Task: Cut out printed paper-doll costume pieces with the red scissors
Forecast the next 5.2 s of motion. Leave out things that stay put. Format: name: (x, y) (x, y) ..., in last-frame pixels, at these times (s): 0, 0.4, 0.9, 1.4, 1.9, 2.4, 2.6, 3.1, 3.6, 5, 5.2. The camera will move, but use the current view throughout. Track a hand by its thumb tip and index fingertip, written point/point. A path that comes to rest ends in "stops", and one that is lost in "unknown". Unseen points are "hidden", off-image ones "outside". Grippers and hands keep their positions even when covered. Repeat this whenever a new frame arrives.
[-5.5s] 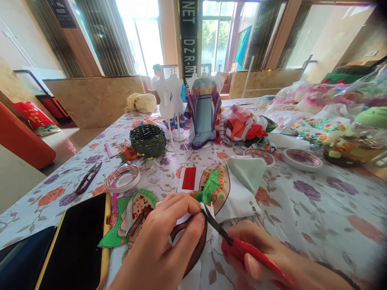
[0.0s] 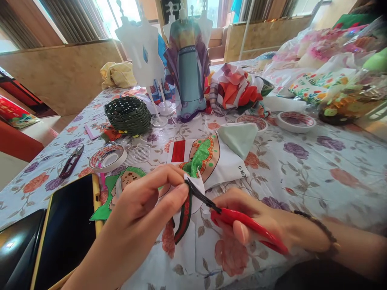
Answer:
left hand: (181, 183)/(182, 204) (181, 186)/(182, 208) (182, 187)/(181, 207) (180, 189)/(178, 211) (182, 185)/(178, 212) (178, 182)/(176, 209) (179, 183)/(176, 210) (180, 185)/(177, 211) stops
right hand: (231, 236)/(233, 239) (232, 236)/(244, 237) (236, 241)/(244, 236) (241, 246)/(244, 241) (239, 246)/(242, 238) (240, 254)/(241, 244) (239, 251)/(243, 242) (239, 248)/(242, 242) (241, 252)/(244, 240) (235, 250)/(246, 242) (232, 250)/(244, 241)

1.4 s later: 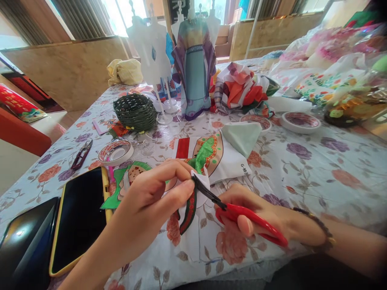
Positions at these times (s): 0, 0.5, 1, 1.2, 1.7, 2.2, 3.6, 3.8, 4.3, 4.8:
red-handled scissors: (232, 211) (231, 211) (232, 214) (231, 213) (232, 212) (232, 212) (230, 212) (230, 212) (230, 213) (231, 203)
paper costume piece with red and dark green ribbon print: (192, 198) (190, 198) (187, 197) (188, 198) (188, 198) (189, 199) (190, 199) (190, 199) (190, 199) (184, 190)
left hand: (186, 180)/(185, 200) (188, 177)/(184, 201) (185, 174)/(183, 198) (185, 175)/(183, 199) (187, 176)/(184, 199) (188, 178)/(185, 200) (189, 176)/(186, 197) (190, 177)/(186, 198) (189, 178)/(186, 198) (185, 171)/(184, 184)
right hand: (242, 229)/(244, 230) (240, 229)/(242, 228) (241, 236)/(241, 233) (239, 233)/(243, 231) (240, 231)/(242, 231) (241, 234)/(244, 230) (236, 232)/(245, 231) (234, 232)/(244, 230) (234, 230)/(245, 233) (233, 227)/(243, 233)

